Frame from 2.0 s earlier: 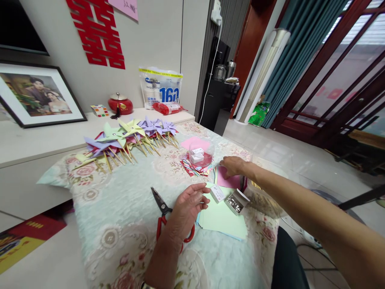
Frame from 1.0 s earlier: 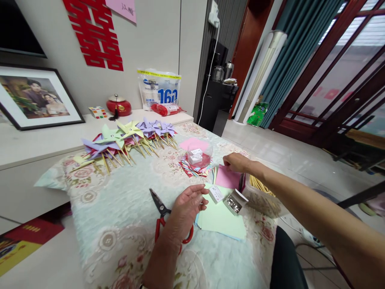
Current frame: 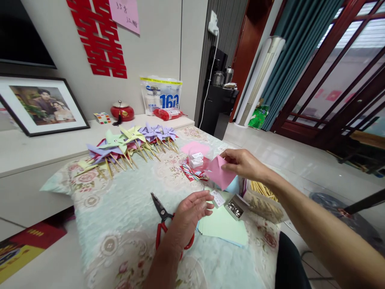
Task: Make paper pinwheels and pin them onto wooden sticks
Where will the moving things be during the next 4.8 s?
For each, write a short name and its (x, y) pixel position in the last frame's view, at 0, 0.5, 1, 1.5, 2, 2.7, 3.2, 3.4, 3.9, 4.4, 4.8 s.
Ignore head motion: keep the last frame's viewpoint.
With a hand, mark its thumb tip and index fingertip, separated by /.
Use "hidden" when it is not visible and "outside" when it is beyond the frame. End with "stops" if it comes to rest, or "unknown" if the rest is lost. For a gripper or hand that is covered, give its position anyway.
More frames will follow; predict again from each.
pink square paper sheet: (220, 173) (201, 187) (203, 190) (201, 193) (198, 191) (201, 199) (201, 204) (203, 208) (198, 199) (202, 206) (203, 207)
left hand: (208, 201)/(207, 192) (203, 195)/(176, 175) (202, 195)/(191, 183) (201, 195)/(199, 188) (199, 195)/(201, 187) (199, 195)/(192, 188) (203, 197)/(200, 198) (201, 197)/(199, 196) (205, 198)/(201, 200) (195, 193)/(202, 193) (193, 193)/(200, 194)
right hand: (223, 167)/(219, 164) (209, 182)/(209, 172) (211, 190)/(212, 169) (208, 191)/(209, 171) (203, 198)/(200, 189) (206, 195)/(205, 198) (206, 196)/(204, 196) (212, 197)/(206, 195) (208, 204)/(202, 205) (209, 202)/(211, 206) (206, 201)/(207, 198)

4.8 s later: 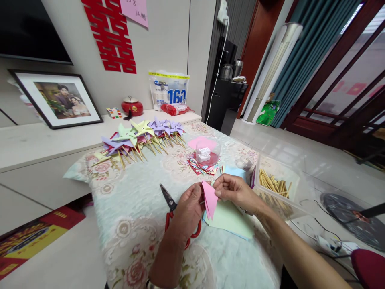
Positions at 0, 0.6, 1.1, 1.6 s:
pink square paper sheet: (210, 198) (212, 201) (207, 195) (181, 187)
red-handled scissors: (172, 207) (172, 207) (172, 207) (183, 209)
left hand: (201, 185)/(208, 186) (210, 198)/(208, 188) (207, 191)/(202, 182) (177, 183)/(172, 180)
right hand: (214, 193)/(215, 190) (215, 190)/(212, 184) (211, 191)/(210, 178) (185, 236)/(179, 224)

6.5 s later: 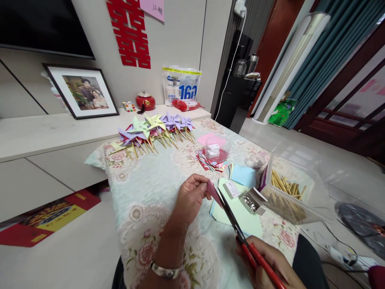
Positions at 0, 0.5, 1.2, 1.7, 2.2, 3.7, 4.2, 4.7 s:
pink square paper sheet: (214, 192) (214, 192) (220, 191) (220, 189) (215, 204) (215, 192) (214, 194) (213, 198)
red-handled scissors: hidden hidden (258, 192) (237, 175) (231, 169) (261, 201) (261, 225) (262, 249)
left hand: (210, 184)/(207, 183) (210, 184)/(207, 183) (215, 183)/(210, 172) (215, 182)/(212, 173) (221, 191)/(227, 190) (211, 189)/(207, 190) stops

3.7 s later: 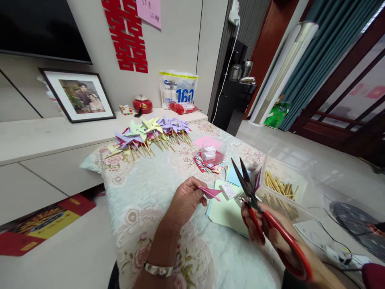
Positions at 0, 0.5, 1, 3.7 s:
red-handled scissors: (253, 201) (254, 223) (254, 247) (253, 243)

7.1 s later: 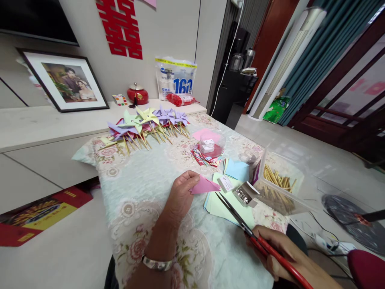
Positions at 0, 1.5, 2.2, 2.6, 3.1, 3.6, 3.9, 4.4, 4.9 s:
pink square paper sheet: (205, 186) (211, 191) (209, 190) (206, 185) (170, 171) (174, 174) (182, 174) (196, 166) (195, 169)
red-handled scissors: (249, 232) (246, 229) (245, 227) (249, 229) (203, 207) (196, 192) (193, 185) stops
left hand: (201, 177)/(198, 179) (209, 181)/(207, 183) (208, 181)/(207, 183) (202, 176)/(200, 178) (163, 166)/(159, 168) (167, 170)/(164, 170) (175, 170)/(172, 169) (193, 160)/(188, 159) (192, 163)/(190, 160)
right hand: (270, 260)/(254, 254) (253, 256)/(259, 257) (250, 253)/(256, 254) (259, 255)/(250, 254) (202, 221)/(210, 224) unknown

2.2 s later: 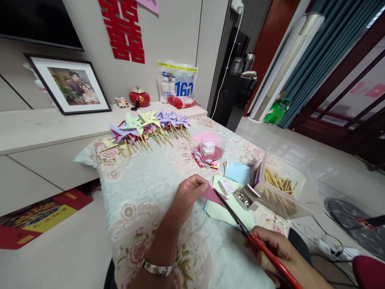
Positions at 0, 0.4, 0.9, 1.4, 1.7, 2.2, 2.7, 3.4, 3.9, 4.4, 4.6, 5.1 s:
pink square paper sheet: (210, 193) (207, 187) (171, 173) (175, 176) (183, 177) (197, 169) (196, 171) (201, 169) (203, 168) (198, 169) stops
red-handled scissors: (246, 231) (250, 233) (204, 210) (197, 195) (193, 188) stops
left hand: (208, 184)/(208, 186) (202, 179)/(200, 181) (163, 169)/(160, 171) (168, 173)/(165, 172) (176, 172)/(173, 172) (193, 163)/(188, 162) (193, 165)/(191, 163) (208, 173)/(200, 166) (202, 168)/(199, 165) (194, 164)/(197, 167) (193, 164)/(197, 168) (193, 164)/(200, 165)
right hand: (251, 257)/(258, 259) (260, 260)/(252, 259) (202, 225)/(211, 227) unknown

